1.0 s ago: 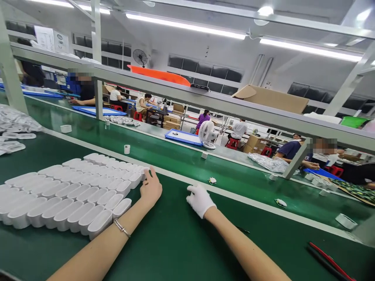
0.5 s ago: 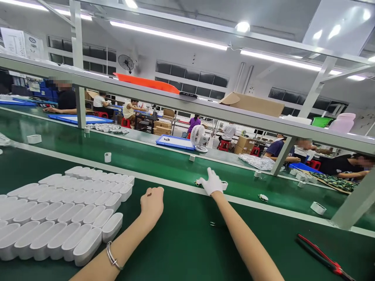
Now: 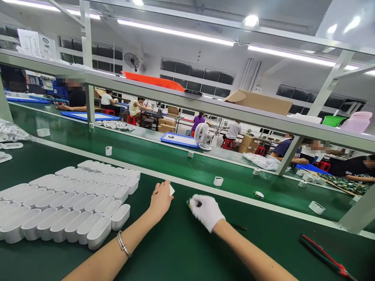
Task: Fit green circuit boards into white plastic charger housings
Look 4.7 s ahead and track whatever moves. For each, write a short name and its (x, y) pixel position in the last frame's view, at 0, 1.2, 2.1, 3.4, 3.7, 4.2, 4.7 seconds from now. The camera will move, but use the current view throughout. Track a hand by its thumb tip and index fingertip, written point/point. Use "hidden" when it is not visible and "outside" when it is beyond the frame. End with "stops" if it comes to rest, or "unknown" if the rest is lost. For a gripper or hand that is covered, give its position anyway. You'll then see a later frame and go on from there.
white plastic charger housing: (171, 190) (198, 219) (214, 228) (206, 228) (205, 227) (208, 229) (209, 230)
green circuit board with white plug piece: (190, 203) (202, 220) (204, 223) (198, 225) stops
black tweezers: (237, 227) (237, 227) (237, 227) (216, 225) (217, 225) (223, 228) (226, 231)
left hand: (168, 196)/(170, 186) (190, 225)/(200, 192) (202, 237)/(209, 202) (202, 237)/(206, 231) (201, 237)/(205, 233) (200, 237)/(201, 234) (198, 239)/(202, 236)
right hand: (195, 203)/(195, 209) (204, 223)/(200, 218) (203, 221)/(205, 201) (220, 224)/(208, 223) (221, 225)/(210, 224) stops

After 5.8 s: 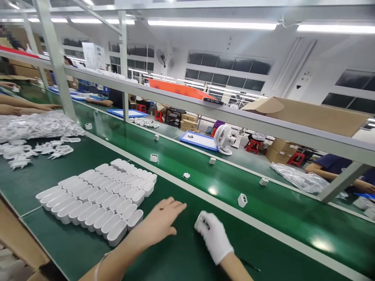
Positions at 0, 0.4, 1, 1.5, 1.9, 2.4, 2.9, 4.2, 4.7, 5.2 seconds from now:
white plastic charger housing: (199, 223) (211, 176) stops
black tweezers: (248, 265) (248, 265) (248, 265) (248, 265) (248, 265) (248, 265) (248, 265) (252, 232) (241, 238) (235, 233)
white plastic charger housing: hidden (131, 210) (190, 205) (236, 210) (237, 207) (244, 196) (245, 197) (278, 217) (263, 223) (240, 211)
green circuit board with white plug piece: (186, 176) (186, 176) (210, 205) (223, 244) (221, 254) (221, 247) (222, 247) (214, 240) (213, 246) (217, 252)
left hand: (170, 235)/(188, 207) (130, 234)/(153, 213) (183, 229)/(187, 214) (213, 242)/(221, 217) (213, 250)/(226, 232) (214, 243)/(227, 227) (215, 243)/(228, 228) (224, 240)/(224, 227) (220, 250)/(225, 239) (219, 255)/(232, 248)
right hand: (201, 221)/(199, 221) (193, 180)/(197, 170) (210, 206)/(207, 203) (232, 250)/(231, 239) (227, 260)/(231, 250) (229, 256)/(224, 240) (229, 256)/(226, 242) (240, 247)/(235, 241) (228, 242)/(227, 240) (241, 255)/(232, 250)

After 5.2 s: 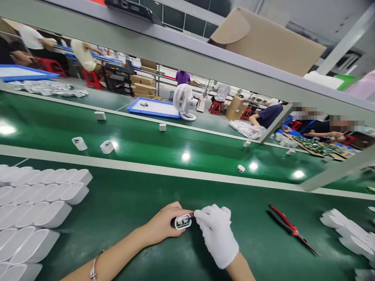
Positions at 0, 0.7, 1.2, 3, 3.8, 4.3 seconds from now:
black tweezers: (192, 216) (191, 219) (206, 222) (208, 217) hidden hidden
white plastic charger housing: (183, 222) (182, 225) (181, 220) (116, 157) stops
white plastic charger housing: hidden hidden hidden (163, 198) (172, 212) (175, 219)
green circuit board with white plug piece: (241, 169) (241, 169) (241, 169) (179, 241) (187, 224) (187, 226)
left hand: (183, 228)/(195, 217) (178, 232)/(192, 224) (181, 228)/(191, 210) (153, 197)/(167, 190) (174, 228)/(174, 190) (182, 244)/(184, 208)
right hand: (203, 219)/(195, 220) (202, 225)/(195, 223) (217, 223)/(212, 222) (191, 245)/(178, 216) (187, 228)/(190, 210) (189, 229)/(192, 212)

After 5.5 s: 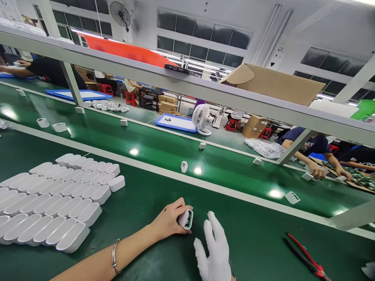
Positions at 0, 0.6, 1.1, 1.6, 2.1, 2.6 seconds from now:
black tweezers: hidden (210, 226) (197, 221) (208, 213) (233, 229) hidden
white plastic charger housing: (186, 219) (188, 220) (190, 225) (189, 222) (200, 193) (223, 177)
left hand: (189, 232)/(193, 210) (186, 230)/(198, 215) (183, 233)/(201, 219) (188, 229)/(199, 219) (181, 216)/(185, 191) (141, 189)/(140, 185)
right hand: (196, 239)/(201, 219) (217, 229)/(215, 233) (210, 228)/(198, 222) (216, 220)/(210, 217) (204, 192)/(202, 192) (226, 179)/(230, 176)

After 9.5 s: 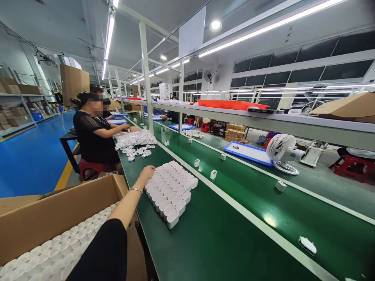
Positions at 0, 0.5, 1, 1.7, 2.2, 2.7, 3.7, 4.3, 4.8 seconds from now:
white plastic charger housing: (173, 219) (173, 219) (173, 219) (173, 216) (222, 230) (223, 218) (238, 239) (247, 250) (245, 250)
green circuit board with white plug piece: (307, 245) (307, 245) (307, 245) (248, 219) (233, 213) (247, 259) (255, 262) (257, 261) (256, 255)
left hand: (157, 170)/(155, 169) (150, 168)/(148, 168) (153, 168)/(151, 171) (170, 224)/(170, 224) (222, 246)/(221, 226) (226, 227)/(226, 215) (244, 248)/(244, 231) (243, 250)/(258, 236) (241, 245)/(259, 239)

